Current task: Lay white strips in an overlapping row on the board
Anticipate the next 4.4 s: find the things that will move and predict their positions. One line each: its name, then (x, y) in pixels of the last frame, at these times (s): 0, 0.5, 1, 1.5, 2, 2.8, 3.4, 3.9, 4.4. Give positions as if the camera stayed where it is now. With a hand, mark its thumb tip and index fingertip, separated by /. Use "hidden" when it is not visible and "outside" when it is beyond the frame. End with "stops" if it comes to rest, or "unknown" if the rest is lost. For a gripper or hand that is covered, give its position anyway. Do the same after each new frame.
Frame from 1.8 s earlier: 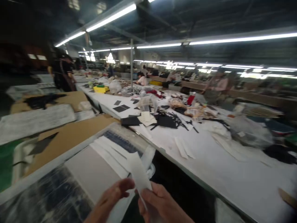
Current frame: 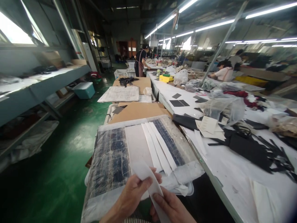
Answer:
short white strip: (152, 189) (173, 188) (185, 180) (151, 149) (141, 132) (143, 123) (142, 124) (141, 124) (141, 120)
left hand: (152, 178)/(154, 172) (158, 175)/(158, 167) (163, 178)/(159, 162) (146, 153)/(146, 161) (140, 151)/(138, 150) (141, 126)/(140, 129) (140, 126)/(138, 127) (140, 126)/(138, 127) (141, 133)/(143, 133)
right hand: (154, 193)/(149, 201) (165, 194)/(159, 203) (164, 190)/(158, 198) (150, 174)/(145, 181) (140, 157)/(138, 162) (146, 136)/(143, 134) (144, 134)/(143, 132) stops

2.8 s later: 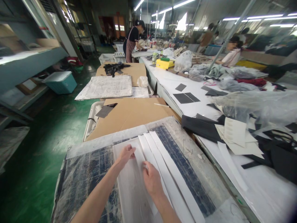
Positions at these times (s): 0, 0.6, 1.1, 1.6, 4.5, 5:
short white strip: (142, 162) (139, 155) (139, 154) (138, 150) outside outside
left hand: (138, 147)/(136, 150) (136, 141)/(133, 143) (135, 141)/(132, 142) (138, 159)/(142, 156) unknown
right hand: (147, 169)/(142, 163) (143, 159)/(141, 155) (144, 159)/(141, 156) (143, 159)/(140, 158) outside outside

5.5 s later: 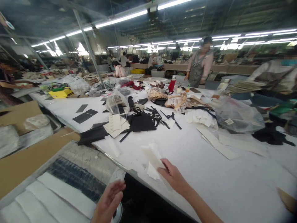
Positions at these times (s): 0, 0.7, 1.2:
white strip: (155, 159) (130, 189) outside
white strip: (153, 157) (132, 187) (142, 157)
left hand: (121, 191)/(120, 182) (111, 183)/(108, 185) outside
right hand: (160, 168)/(158, 165) (140, 210)/(138, 202) (135, 152)/(137, 153)

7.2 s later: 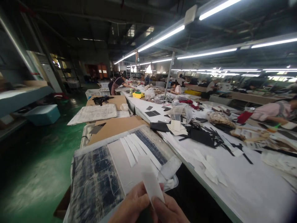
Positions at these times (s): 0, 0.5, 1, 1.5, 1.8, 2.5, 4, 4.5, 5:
white strip: (151, 185) (145, 195) (148, 213) (147, 220) (148, 215) (148, 175) (134, 152) (132, 155) (133, 155)
left hand: (149, 196)/(160, 185) (145, 183)/(156, 178) (148, 202)/(154, 191) (153, 212)/(157, 198) (150, 204)/(153, 196) (145, 164)/(148, 165) (131, 145)/(133, 145) (127, 145)/(130, 145) (129, 147)/(129, 144)

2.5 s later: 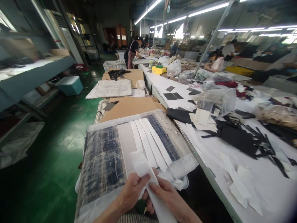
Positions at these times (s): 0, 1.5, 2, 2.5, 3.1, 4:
white strip: (152, 189) (140, 148) (138, 151) (139, 152) (139, 155) (140, 156)
left hand: (151, 174)/(155, 171) (138, 139)/(142, 138) (134, 138)/(137, 137) (135, 142)/(137, 137) (135, 145)/(137, 138) (136, 145)/(137, 139)
right hand: (151, 181)/(145, 187) (144, 153)/(142, 164) (143, 158)/(141, 170) (143, 160)/(141, 172) (143, 163)/(141, 173) (144, 163)/(141, 173)

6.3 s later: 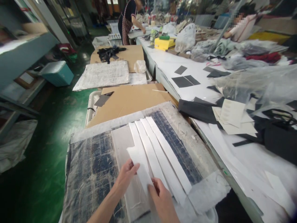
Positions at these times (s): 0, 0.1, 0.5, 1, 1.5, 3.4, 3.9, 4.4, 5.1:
white strip: (142, 173) (142, 170) (142, 161) (143, 162) (143, 162) (160, 178) stops
thin white strip: (223, 144) (223, 144) (223, 144) (223, 144) (223, 144) (223, 144) (223, 144) (244, 170) outside
left hand: (141, 163)/(142, 159) (137, 156)/(141, 155) (137, 144)/(134, 150) (137, 141)/(135, 145) (137, 142)/(134, 139) unknown
right hand: (150, 184)/(149, 183) (149, 182)/(150, 177) (148, 172)/(150, 166) (148, 167)/(149, 162) (149, 168)/(149, 163) unknown

